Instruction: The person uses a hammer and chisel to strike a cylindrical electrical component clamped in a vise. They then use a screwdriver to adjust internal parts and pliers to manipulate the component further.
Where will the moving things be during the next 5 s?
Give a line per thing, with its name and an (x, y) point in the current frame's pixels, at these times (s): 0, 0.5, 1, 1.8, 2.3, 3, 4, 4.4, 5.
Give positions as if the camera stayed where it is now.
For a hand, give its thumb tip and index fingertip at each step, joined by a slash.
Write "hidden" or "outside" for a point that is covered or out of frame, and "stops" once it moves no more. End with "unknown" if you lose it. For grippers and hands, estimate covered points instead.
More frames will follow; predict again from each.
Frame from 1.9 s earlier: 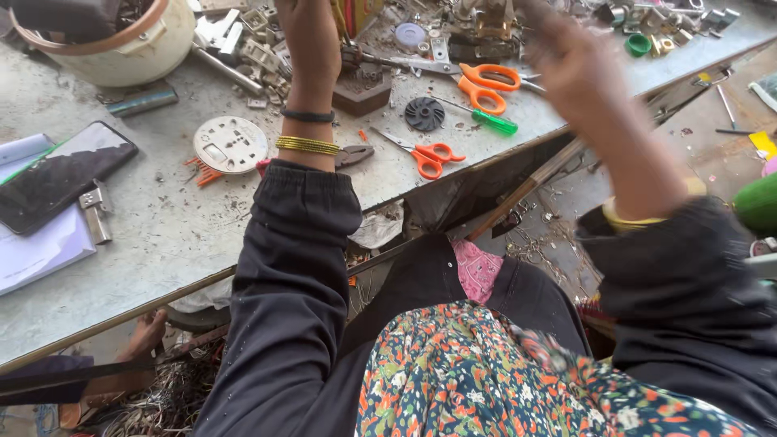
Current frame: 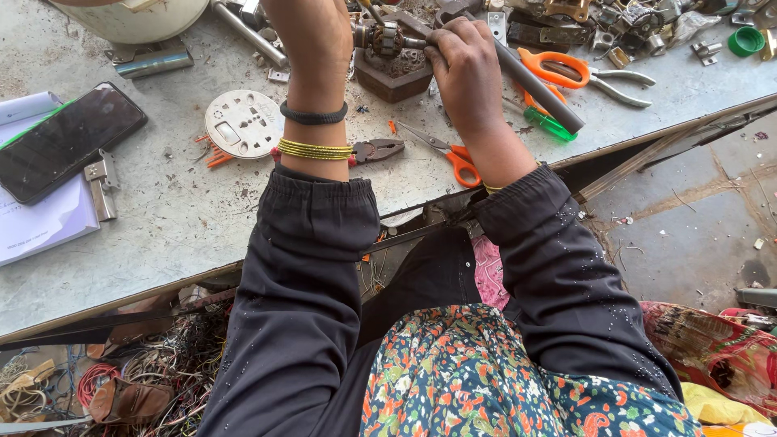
hammer with dark metal handle: (518, 70) (518, 70) (518, 70) (518, 70) (518, 70) (518, 70) (499, 48) (514, 3) hidden
long screwdriver with green handle and yellow shaft: hidden hidden (371, 2) outside outside (400, 5) outside outside outside
motor rotor with steel shaft: (387, 40) (388, 40) (389, 37) (402, 27) (404, 25) (412, 26) (413, 34) stops
right hand: (426, 45)/(430, 33) (426, 44)/(430, 33) (427, 45)/(431, 28) (437, 42)/(435, 29) (441, 39)/(436, 24) (432, 43)/(434, 28) (505, 50)/(499, 36) (518, 28)/(527, 3) outside

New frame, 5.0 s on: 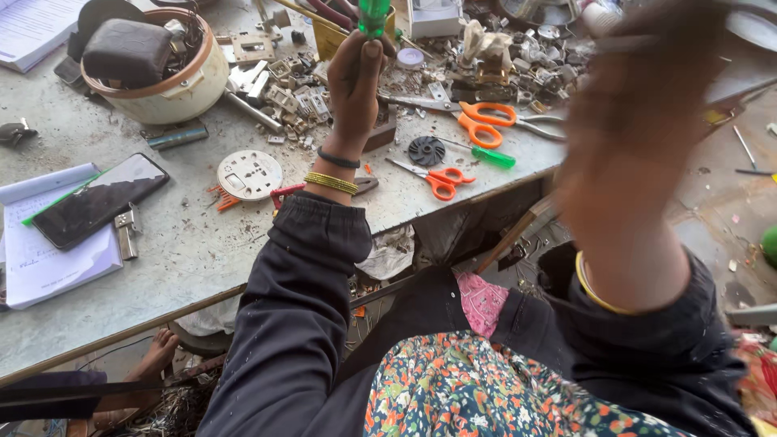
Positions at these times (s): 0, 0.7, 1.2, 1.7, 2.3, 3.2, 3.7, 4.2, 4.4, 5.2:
hammer with dark metal handle: (674, 30) (720, 40) (546, 46) (460, 113) (454, 118) stops
long screwdriver with green handle and yellow shaft: (371, 27) (359, 23) (355, 22) (304, 50) (258, 75) hidden hidden hidden (279, 116) (279, 116)
motor rotor with steel shaft: (375, 91) (375, 91) (375, 91) (375, 91) (378, 80) (372, 84) (372, 85) (391, 91) (397, 129) (373, 76)
small orange-handled scissors: (433, 177) (433, 177) (433, 177) (433, 177) (433, 177) (433, 177) (433, 177) (433, 177) (433, 177) (451, 173)
left hand: (373, 46)/(390, 49) (363, 41)/(381, 48) (355, 36)/(374, 42) (332, 24)/(351, 41) (204, 55)/(240, 65) unknown
right hand: (568, 14)/outside (605, 91)/(607, 39) (527, 72)/(542, 17) (464, 122)/(441, 97) (402, 106)/(396, 94) (402, 106)/(394, 91) (410, 102)/(408, 93) (450, 96)/(445, 95) (463, 100)/(462, 91) (470, 193)/(462, 172)

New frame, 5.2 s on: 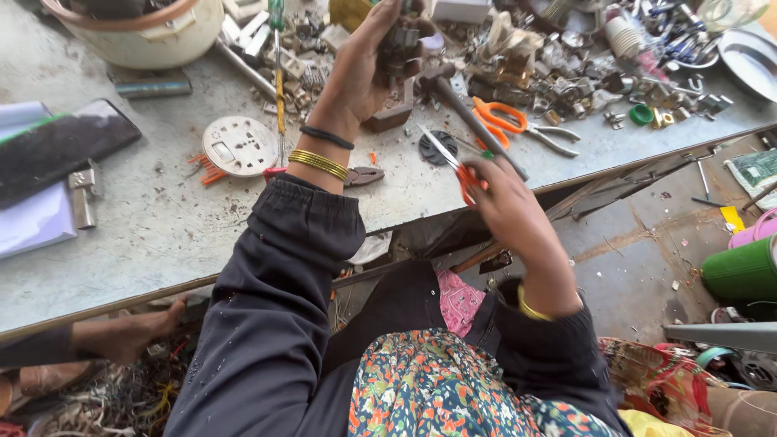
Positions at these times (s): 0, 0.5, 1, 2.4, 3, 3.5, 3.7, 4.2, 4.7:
motor rotor with steel shaft: (401, 46) (516, 213) (531, 395) outside outside (533, 389) (524, 368) (502, 359) (510, 379)
small orange-handled scissors: (461, 170) (556, 337) (531, 425) outside outside (525, 429) (517, 416) (526, 418) (511, 413)
left hand: (387, 10)/(412, 11) (444, 163)/(480, 160) (454, 296)/(497, 311) (474, 366)/(474, 340) (483, 366)/(493, 333) (468, 290)/(497, 315) (459, 281)/(488, 294) (427, 285)/(468, 289) (426, 329)/(464, 300)
right hand: (474, 192)/(468, 168) (537, 347)/(514, 315) outside/(497, 389) outside/(485, 418) outside outside/(486, 412) (499, 426)/(488, 390) (497, 431)/(490, 384) (491, 412)/(487, 371)

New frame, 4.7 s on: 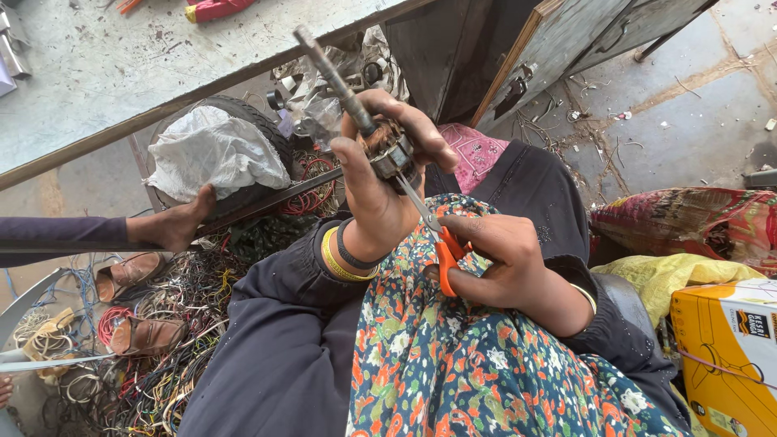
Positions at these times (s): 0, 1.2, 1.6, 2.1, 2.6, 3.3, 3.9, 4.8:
motor rotor with steel shaft: (386, 151) (291, 71) (259, 73) (268, 50) (330, 65) (376, 179) (377, 204) (387, 210)
small orange-handled scissors: (442, 240) outside outside stops
small green-handled screwdriver: outside outside outside outside (482, 22) (429, 207) (425, 233) (426, 235)
left hand: (332, 143)/(392, 115) (258, 48)/(274, 43) (204, 64)/(248, 44) (224, 39)/(238, 9) (298, 45)/(312, 41) (328, 142)/(387, 152) (316, 190)/(387, 174) (358, 211)/(385, 170)
right hand: (450, 265)/(443, 219) outside outside outside (490, 49)/(489, 6) (451, 231)/(440, 207) (448, 258)/(439, 238) (454, 265)/(443, 236)

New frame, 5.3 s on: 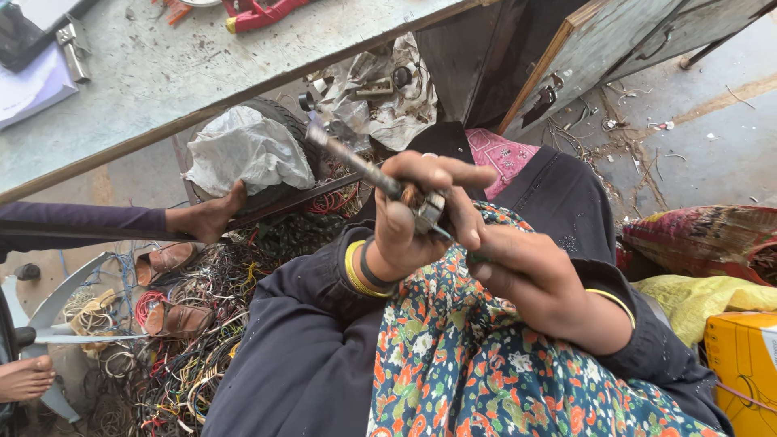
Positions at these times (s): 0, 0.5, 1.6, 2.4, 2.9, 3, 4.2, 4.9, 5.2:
motor rotor with steel shaft: (421, 205) (420, 182) (400, 153) (472, 187) (493, 183) (481, 168) (450, 172) (413, 172) (417, 175)
small green-handled screwdriver: (467, 249) (470, 214) (476, 216) (527, 226) (548, 226) (548, 229) (532, 212) (461, 214) (463, 217)
left hand: (393, 209)/(443, 176) (396, 193)/(435, 153) (357, 141)/(400, 125) (486, 209)/(498, 172) (513, 200)/(518, 162) (505, 180)/(509, 149) (416, 119)/(474, 145) (360, 140)/(420, 146) (388, 141)/(425, 150)
right hand: (483, 274)/(466, 246) (471, 234)/(458, 213) (472, 230)/(473, 205) (499, 201)/(514, 190) (516, 207)/(526, 200) (515, 207)/(523, 201) (499, 218)/(529, 185) (480, 246)/(474, 215) (486, 251)/(476, 217)

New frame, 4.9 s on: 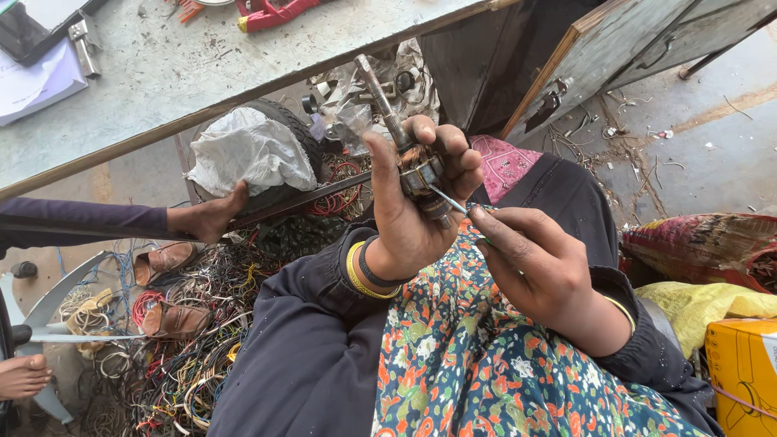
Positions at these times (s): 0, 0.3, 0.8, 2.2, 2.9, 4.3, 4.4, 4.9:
motor rotor with steel shaft: (418, 170) (422, 173) (415, 170) (445, 166) (430, 159) (501, 195) (505, 199) (501, 207)
small green-handled screwdriver: (465, 212) (466, 214) (479, 224) (496, 199) (494, 196) (555, 218) (553, 221) (547, 232)
left hand: (366, 138)/(425, 144) (393, 139)/(430, 148) (389, 137)/(421, 143) (445, 128)/(469, 128) (422, 117)/(448, 110) (516, 216)/(518, 179) (520, 224)/(525, 187) (511, 229)/(524, 195)
right hand: (483, 244)/(477, 213) (490, 249)/(480, 215) (487, 248)/(470, 211) (526, 235)/(506, 206) (501, 212)/(490, 193) (523, 199)/(533, 187) (528, 207)/(540, 191) (515, 213)/(535, 201)

